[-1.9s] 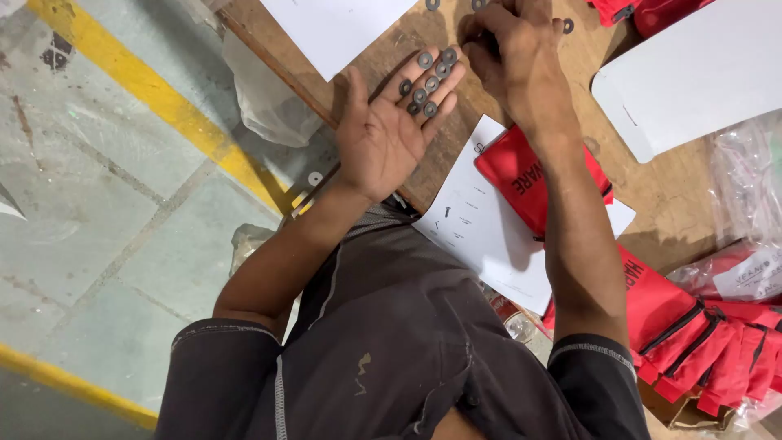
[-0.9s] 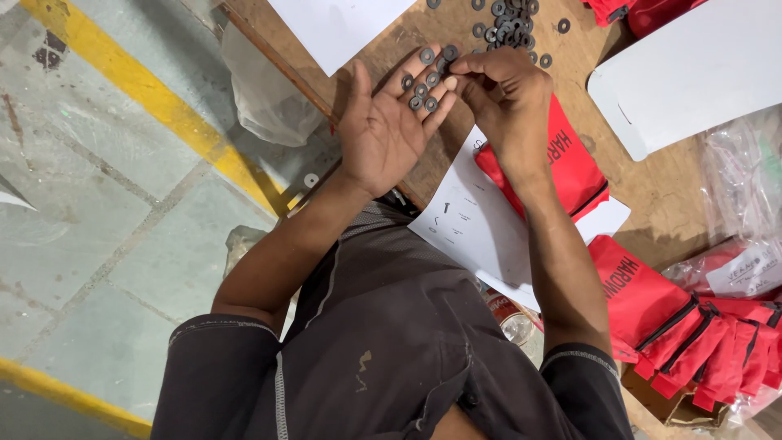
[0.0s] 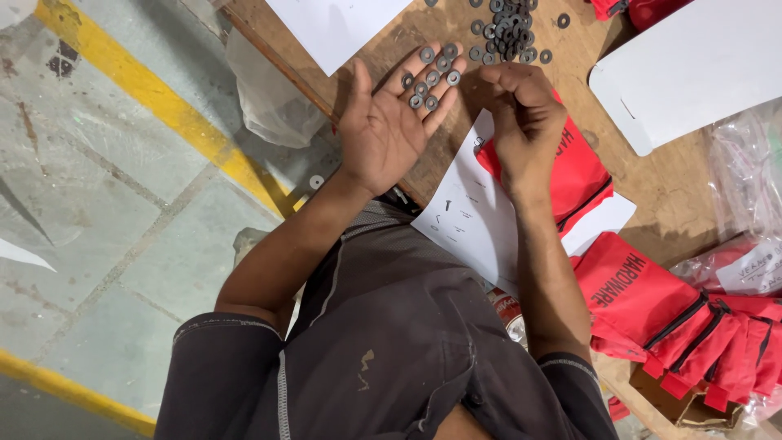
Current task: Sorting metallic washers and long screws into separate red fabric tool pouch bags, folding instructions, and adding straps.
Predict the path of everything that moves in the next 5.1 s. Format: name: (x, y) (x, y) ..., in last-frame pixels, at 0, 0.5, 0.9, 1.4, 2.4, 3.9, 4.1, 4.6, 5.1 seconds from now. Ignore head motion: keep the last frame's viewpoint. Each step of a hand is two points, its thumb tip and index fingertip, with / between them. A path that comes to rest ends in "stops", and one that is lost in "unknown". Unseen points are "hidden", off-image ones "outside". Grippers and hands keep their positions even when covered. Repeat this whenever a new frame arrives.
handful of metal washers: (429, 79) (428, 78) (429, 78) (429, 79) (559, 203) (583, 247) (604, 259) hidden hidden
red HARDWARE zip pouch: (565, 169) (565, 169) (565, 169) (565, 169) (565, 169) (576, 208) (590, 219) (590, 220) (593, 215)
left hand: (354, 62)/(438, 44) (354, 62)/(435, 45) (354, 59)/(439, 43) (359, 60)/(440, 46) (577, 179)/(579, 212) (600, 252)/(614, 247) (609, 245)/(631, 244) (602, 239)/(625, 232) (601, 231)/(625, 220)
right hand: (498, 95)/(488, 81) (470, 98)/(459, 59) (459, 96)/(452, 54) (522, 81)/(512, 49) (590, 195)/(574, 162) (617, 235)/(592, 226) (651, 250)/(610, 226) (651, 251)/(614, 211) (663, 258)/(625, 263)

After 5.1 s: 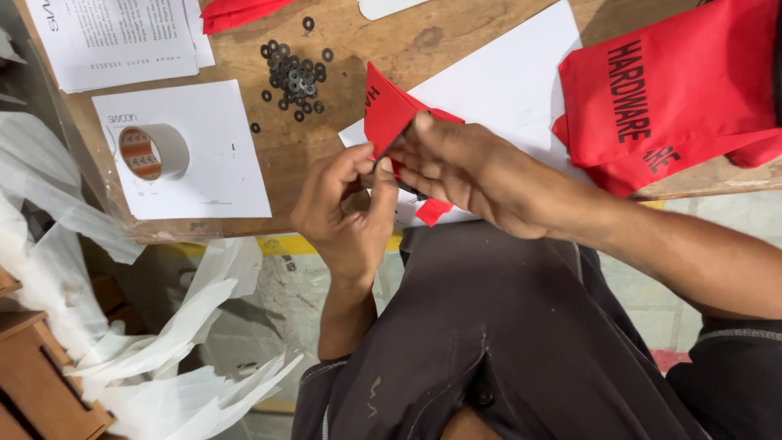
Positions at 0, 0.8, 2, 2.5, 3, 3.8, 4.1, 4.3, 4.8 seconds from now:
red HARDWARE zip pouch: (401, 128) (346, 145) (453, 228) outside (412, 116) stops
assembly instruction sheet with diagrams: (489, 104) (489, 104) (489, 104) (489, 104) (410, 158) outside (413, 17) (509, 7) outside
printed care text sheet: (116, 37) (116, 37) (116, 37) (116, 37) (116, 37) (116, 37) (116, 37) (88, 97) (86, 110)
left hand: (385, 162)/(364, 147) (412, 184)/(398, 166) (385, 131)/(386, 138) (402, 172)/(392, 156) (357, 206)/(305, 185) (193, 174)/(176, 168) (182, 53)/(147, 51) (173, 56)/(144, 55) (149, 80)/(145, 74)
right hand: (430, 114)/(422, 164) (441, 159)/(437, 167) (504, 218)/(498, 169) outside (469, 245)/(426, 197) (469, 185)/(472, 145) (454, 183)/(465, 120) (504, 133)/(510, 99) (480, 115)/(484, 135)

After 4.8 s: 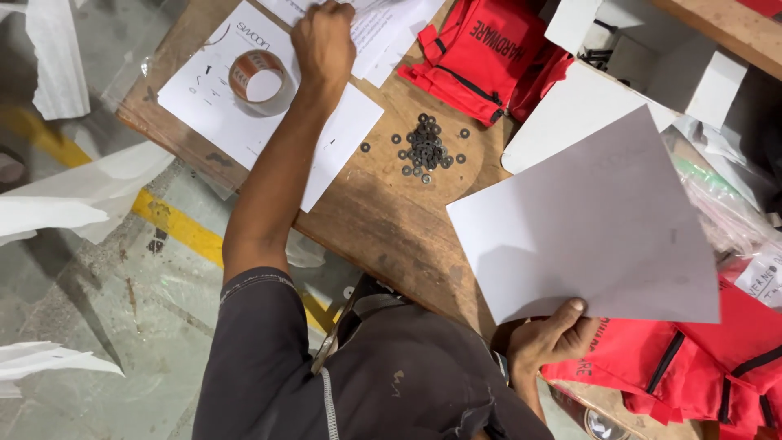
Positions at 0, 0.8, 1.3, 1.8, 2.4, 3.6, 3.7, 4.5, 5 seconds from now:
assembly instruction sheet with diagrams: (593, 226) (539, 233) (444, 224) (481, 231) (518, 204) (495, 236) (491, 233) (533, 231) (485, 237)
printed care text sheet: (373, 24) (445, 213) hidden hidden hidden hidden hidden hidden hidden
left hand: (344, 28)/(348, 24) (386, 242)/(386, 239) (358, 241)/(364, 206) (380, 208)/(374, 160) (417, 182)/(415, 157) (407, 210)/(421, 210) (407, 209)/(420, 209) (417, 223)/(414, 205) (416, 219)/(430, 216)
right hand: (580, 303)/(559, 310) (501, 268)/(504, 263) (476, 272)/(468, 256) (547, 213)/(569, 185) (566, 231)/(586, 211) (564, 298)/(589, 275) (557, 286)/(570, 276) (560, 264)/(567, 256) (522, 276)/(524, 271)

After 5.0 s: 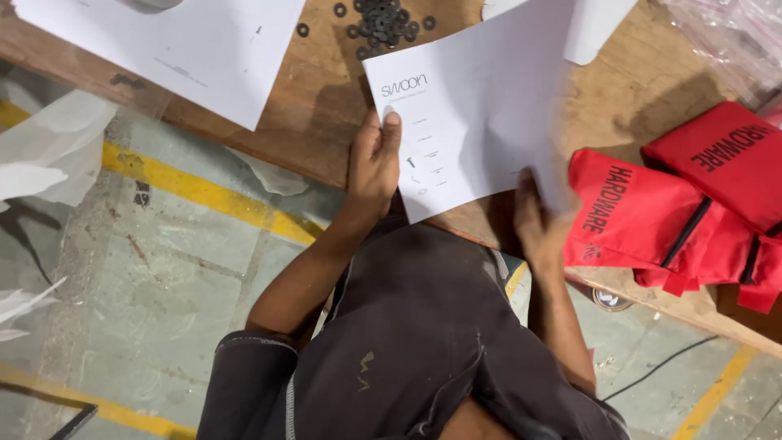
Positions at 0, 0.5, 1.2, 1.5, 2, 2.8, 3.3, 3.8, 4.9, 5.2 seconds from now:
assembly instruction sheet with diagrams: (474, 122) (501, 122) (448, 131) (444, 129) (436, 140) (441, 137) (515, 100) (462, 121) (458, 122) (454, 125)
left hand: (394, 116)/(415, 110) (403, 124)/(420, 114) (395, 111)/(426, 112) (403, 117)/(423, 124) (409, 123)/(401, 83) (409, 142)/(420, 87) (444, 145)/(397, 62) (445, 147)/(421, 100) (457, 152)/(443, 114) (460, 145)/(431, 84)
right hand: (537, 164)/(539, 158) (541, 157)/(547, 159) (431, 227)/(432, 172) (435, 228)/(428, 170) (430, 135)/(466, 77) (486, 257)/(497, 232) (548, 133)/(540, 117) (484, 177)/(490, 143) (474, 187)/(466, 142) (492, 195)/(489, 132)

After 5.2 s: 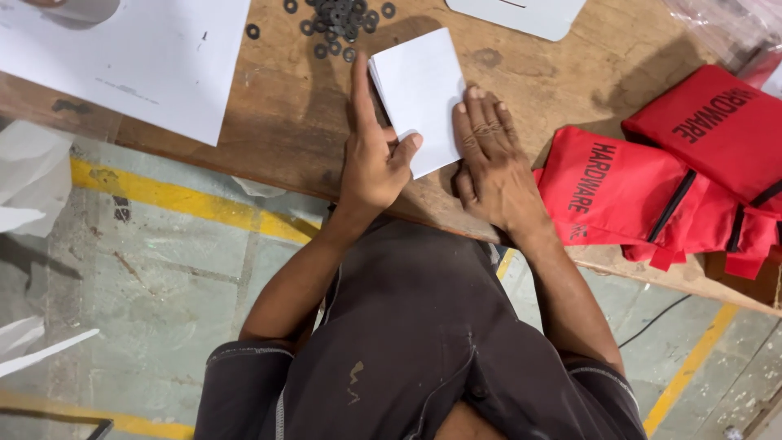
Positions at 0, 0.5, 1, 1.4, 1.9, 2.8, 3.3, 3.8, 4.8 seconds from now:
assembly instruction sheet with diagrams: (422, 101) (421, 105) (411, 111) (405, 94) (419, 89) (432, 101) (381, 97) (381, 97) (444, 146)
red HARDWARE zip pouch: hidden hidden hidden hidden hidden outside (430, 83) (466, 81) (405, 84)
left hand: (420, 128)/(380, 65) (423, 139)/(422, 89) (410, 154)/(418, 126) (444, 125)/(473, 88) (455, 149)/(475, 105) (463, 173)/(474, 129) (444, 131)/(429, 99) (476, 157)/(486, 128) (411, 138)/(411, 125)
right hand: (465, 174)/(452, 109) (483, 163)/(484, 132) (486, 166)/(487, 129) (485, 172)/(487, 132) (483, 175)/(483, 129) outside (492, 144)/(503, 125) (497, 142)/(505, 130) (443, 158)/(487, 117)

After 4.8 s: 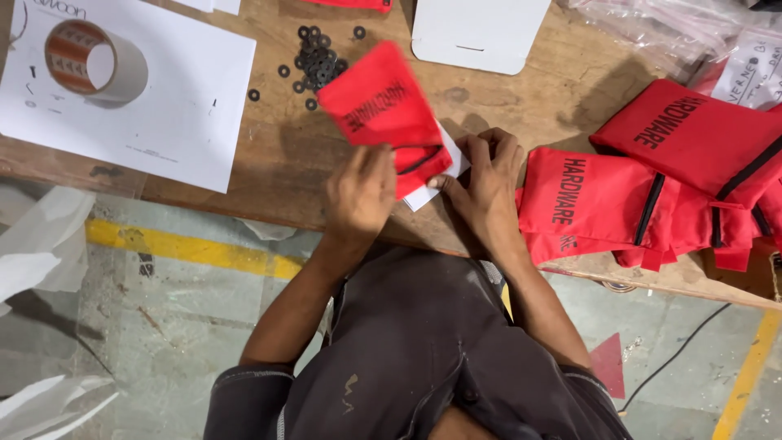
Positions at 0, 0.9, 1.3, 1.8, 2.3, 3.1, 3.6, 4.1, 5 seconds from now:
assembly instruction sheet with diagrams: (437, 171) (478, 174) (473, 173) (478, 172) (459, 188) (441, 194) (447, 202) (483, 185) (518, 170)
red HARDWARE zip pouch: (385, 116) (388, 120) (387, 116) (392, 117) (395, 119) (406, 103) (398, 109) (409, 122) (432, 136)
left hand: (395, 162)/(394, 151) (415, 155)/(413, 143) (423, 155)/(418, 145) (417, 149)/(413, 143) (432, 162)/(430, 154) (446, 147)/(448, 134) (448, 155)/(461, 133) (425, 186)/(427, 163) (464, 226)/(468, 169)
right hand: (430, 179)/(465, 139) (496, 206)/(500, 193) (483, 205)/(492, 189) (493, 212)/(505, 194) (468, 219)/(488, 186) (482, 199)/(483, 175) (475, 185)/(474, 173) (488, 199)/(495, 179) (490, 211)/(482, 196)

